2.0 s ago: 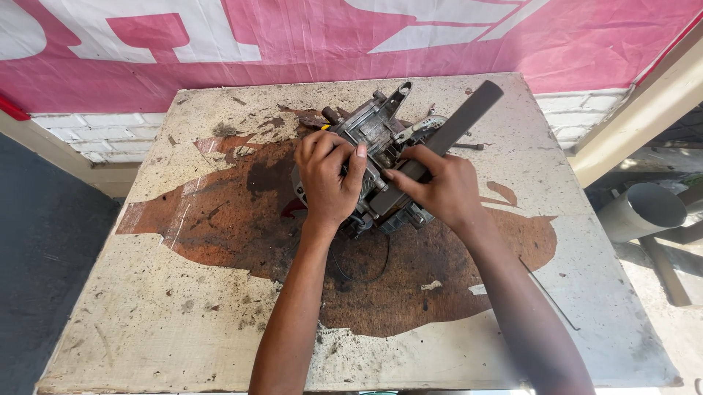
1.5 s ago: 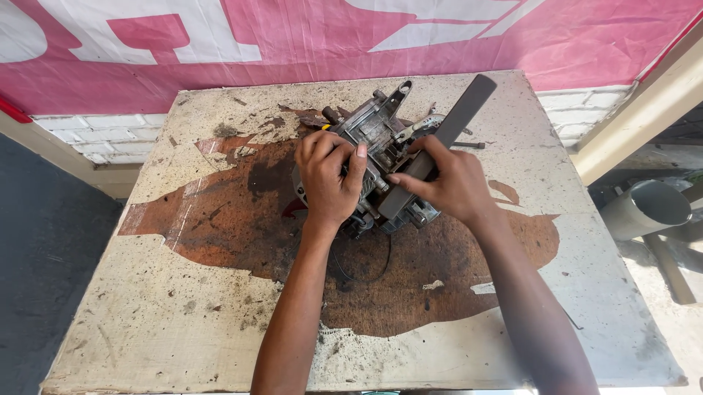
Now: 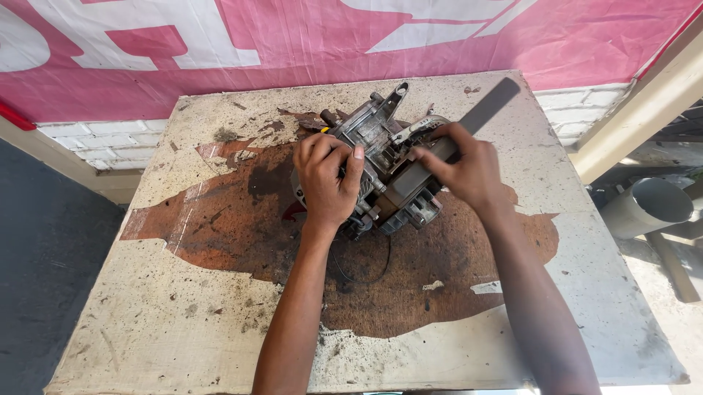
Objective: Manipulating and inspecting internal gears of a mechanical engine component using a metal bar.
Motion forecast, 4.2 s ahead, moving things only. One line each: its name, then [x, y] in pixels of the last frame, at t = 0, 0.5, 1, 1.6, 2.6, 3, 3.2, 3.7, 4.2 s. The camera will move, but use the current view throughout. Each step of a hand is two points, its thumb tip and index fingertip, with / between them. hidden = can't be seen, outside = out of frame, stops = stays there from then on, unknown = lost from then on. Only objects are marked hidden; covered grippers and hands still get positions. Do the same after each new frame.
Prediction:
long flat dark metal bar: [455, 136] [450, 141] [443, 143] [461, 138] [458, 140] [436, 151] [462, 139] stops
right hand: [414, 150]/[432, 138] [409, 159]/[426, 142] [398, 165]/[418, 148] [415, 156]/[434, 140] [411, 167]/[429, 148] [399, 187]/[415, 161] [425, 160]/[439, 141] stops

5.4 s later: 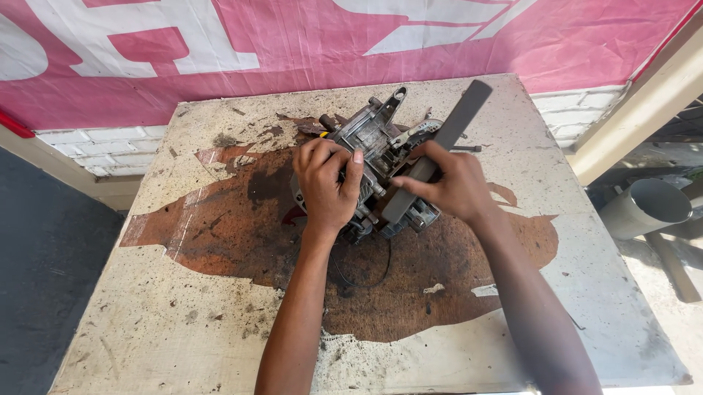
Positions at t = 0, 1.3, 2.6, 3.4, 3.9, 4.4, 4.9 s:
long flat dark metal bar: [436, 151] [444, 149] [475, 138] [442, 148] [437, 151] [434, 153] [440, 150]
right hand: [395, 181]/[412, 160] [396, 172]/[418, 152] [443, 147]/[453, 138] [406, 174]/[417, 155] [400, 181]/[412, 161] stops

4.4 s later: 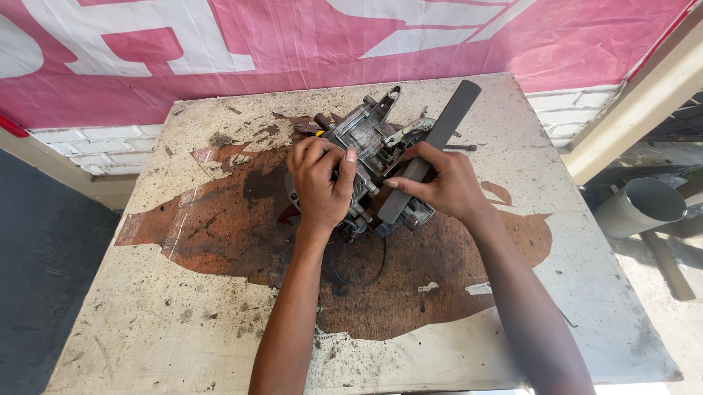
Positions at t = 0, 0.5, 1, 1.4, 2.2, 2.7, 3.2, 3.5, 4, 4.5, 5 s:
long flat dark metal bar: [429, 151] [435, 149] [441, 149] [438, 151] [462, 139] [450, 144] [440, 146] [460, 137] [453, 140] [447, 143] [428, 151]
right hand: [391, 184]/[406, 161] [394, 179]/[409, 159] [400, 177]/[415, 160] [402, 175]/[416, 158] [421, 160]/[438, 145] [409, 165]/[424, 152] [395, 172]/[413, 154] [415, 153]/[431, 137] [399, 157]/[418, 139] [393, 163]/[413, 145] [384, 177]/[402, 159]

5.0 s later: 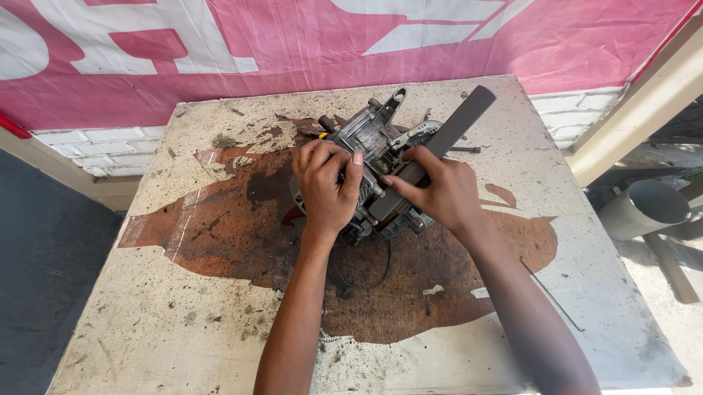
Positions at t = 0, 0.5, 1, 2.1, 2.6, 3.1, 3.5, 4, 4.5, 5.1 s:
long flat dark metal bar: [432, 153] [451, 145] [468, 139] [444, 146] [485, 132] [461, 142] [466, 141] [446, 150] [439, 151] [459, 142]
right hand: [387, 179]/[405, 161] [399, 162]/[418, 146] [418, 151]/[438, 135] [395, 167]/[412, 148] [435, 144]/[450, 132] [415, 154]/[427, 140] [420, 151]/[434, 139] [394, 168]/[410, 151] [395, 177]/[408, 160] [416, 158]/[428, 142]

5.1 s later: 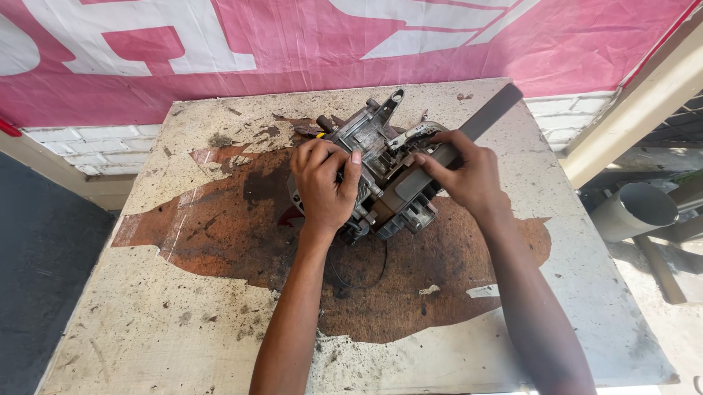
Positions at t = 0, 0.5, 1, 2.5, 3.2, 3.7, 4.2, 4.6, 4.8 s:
long flat dark metal bar: [458, 142] [448, 149] [426, 160] [464, 143] [439, 152] [461, 144] [466, 145] [464, 144] [434, 156]
right hand: [415, 157]/[428, 142] [405, 167]/[427, 148] [383, 195]/[405, 169] [416, 161]/[443, 137] [390, 174]/[408, 157] [408, 155]/[429, 142] [421, 150]/[437, 141] [419, 152]/[435, 141] [389, 178]/[409, 161]

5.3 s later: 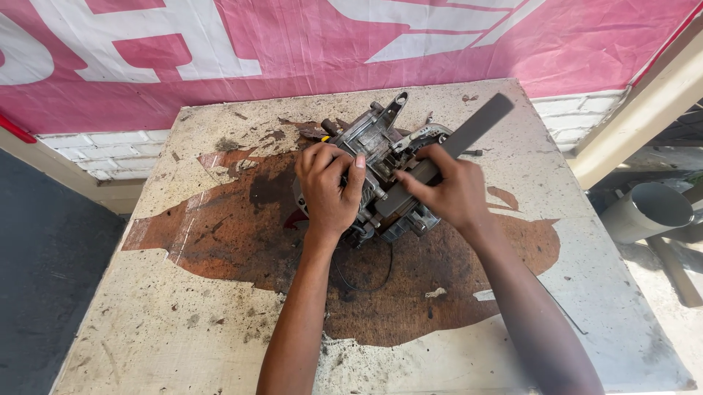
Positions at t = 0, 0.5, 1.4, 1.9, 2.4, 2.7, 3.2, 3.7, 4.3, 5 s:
long flat dark metal bar: [444, 154] [458, 145] [458, 148] [458, 151] [442, 158] [462, 149] [457, 152] [445, 158] [455, 152] [468, 145]
right hand: [397, 171]/[416, 160] [411, 166]/[431, 149] [416, 166]/[433, 150] [412, 170]/[431, 153] [397, 185]/[415, 164] [423, 169]/[438, 149] [411, 178]/[430, 155] [401, 184]/[418, 161] [412, 183]/[426, 156] [420, 159]/[436, 143]

